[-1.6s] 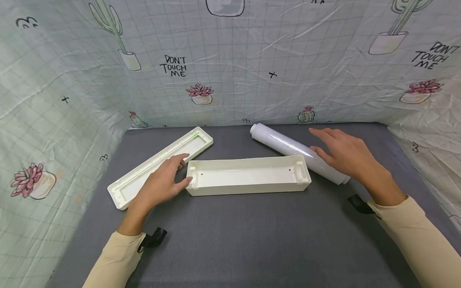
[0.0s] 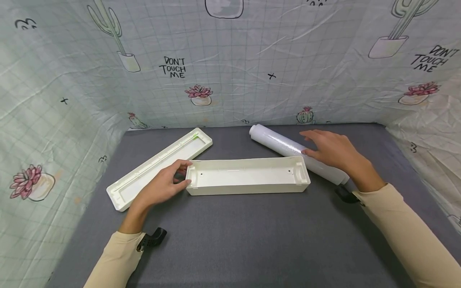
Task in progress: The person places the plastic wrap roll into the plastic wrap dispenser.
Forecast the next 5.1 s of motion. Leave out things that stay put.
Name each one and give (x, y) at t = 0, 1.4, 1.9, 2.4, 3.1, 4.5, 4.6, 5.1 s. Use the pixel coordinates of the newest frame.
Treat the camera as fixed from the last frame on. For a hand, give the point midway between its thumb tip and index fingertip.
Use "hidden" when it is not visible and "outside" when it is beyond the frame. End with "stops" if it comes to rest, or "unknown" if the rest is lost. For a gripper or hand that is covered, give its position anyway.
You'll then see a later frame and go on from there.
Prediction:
plastic wrap roll: (298, 154) (298, 154) (300, 153) (300, 152) (301, 149) (303, 148) stops

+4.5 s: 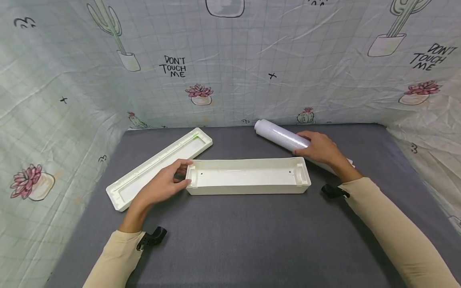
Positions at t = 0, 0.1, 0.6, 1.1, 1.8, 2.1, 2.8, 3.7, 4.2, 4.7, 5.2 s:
plastic wrap roll: (303, 147) (304, 147) (306, 147) (309, 145) (305, 142) (301, 143) (289, 147) (275, 154) (267, 158) (259, 162) (255, 166)
right hand: (295, 143) (294, 143) (297, 143) (298, 142) (294, 140) (291, 141) (279, 146) (267, 154) (260, 159) (252, 162) (247, 166)

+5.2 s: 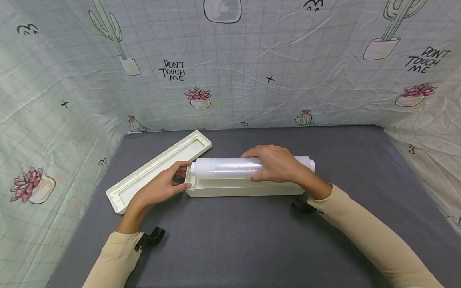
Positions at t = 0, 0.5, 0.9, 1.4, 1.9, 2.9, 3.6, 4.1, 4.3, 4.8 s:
plastic wrap roll: (253, 168) (248, 171) (246, 173) stops
right hand: (245, 168) (240, 171) (238, 174) (238, 175) (238, 177) (251, 170) (280, 159) (294, 159) (296, 160) (296, 165)

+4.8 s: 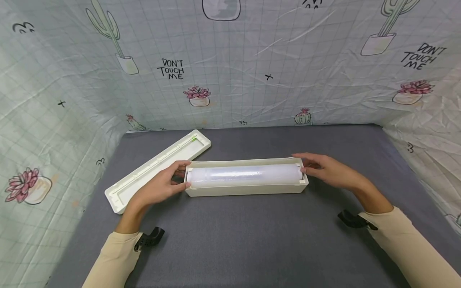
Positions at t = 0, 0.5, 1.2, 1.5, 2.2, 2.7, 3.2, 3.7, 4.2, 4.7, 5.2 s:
white dispenser lid with green label: (158, 170) (158, 170) (158, 170) (158, 170) (158, 170) (158, 170) (158, 170) (159, 171) (162, 170) (165, 167) (170, 159)
left hand: (189, 173) (189, 173) (181, 168) (173, 164) (158, 161) (150, 162) (147, 166) (148, 169) (149, 165) (151, 162) (154, 154)

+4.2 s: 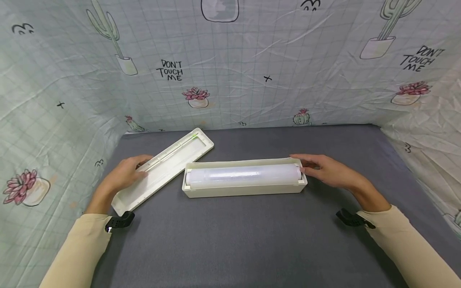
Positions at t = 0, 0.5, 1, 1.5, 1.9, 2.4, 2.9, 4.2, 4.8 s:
white dispenser lid with green label: (161, 170) (165, 168) (169, 160) (179, 149) (188, 144) (201, 141) (210, 143) (229, 142) (238, 136)
left hand: (148, 165) (150, 162) (154, 154) (162, 143) (170, 136) (182, 134) (190, 135) (204, 139) (188, 133)
right hand: (295, 164) (295, 163) (296, 161) (297, 145) (292, 136) (282, 129) (275, 125) (284, 122) (296, 122)

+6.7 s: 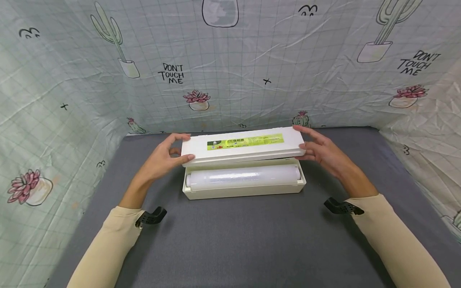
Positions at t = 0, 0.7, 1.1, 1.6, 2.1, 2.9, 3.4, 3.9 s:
white dispenser lid with green label: (243, 146) (244, 150) (244, 151) (244, 155) (245, 162) (246, 173) stops
left hand: (190, 148) (193, 153) (192, 155) (192, 159) (194, 165) (197, 178) stops
right hand: (296, 135) (295, 143) (292, 147) (289, 152) (290, 160) (290, 172) stops

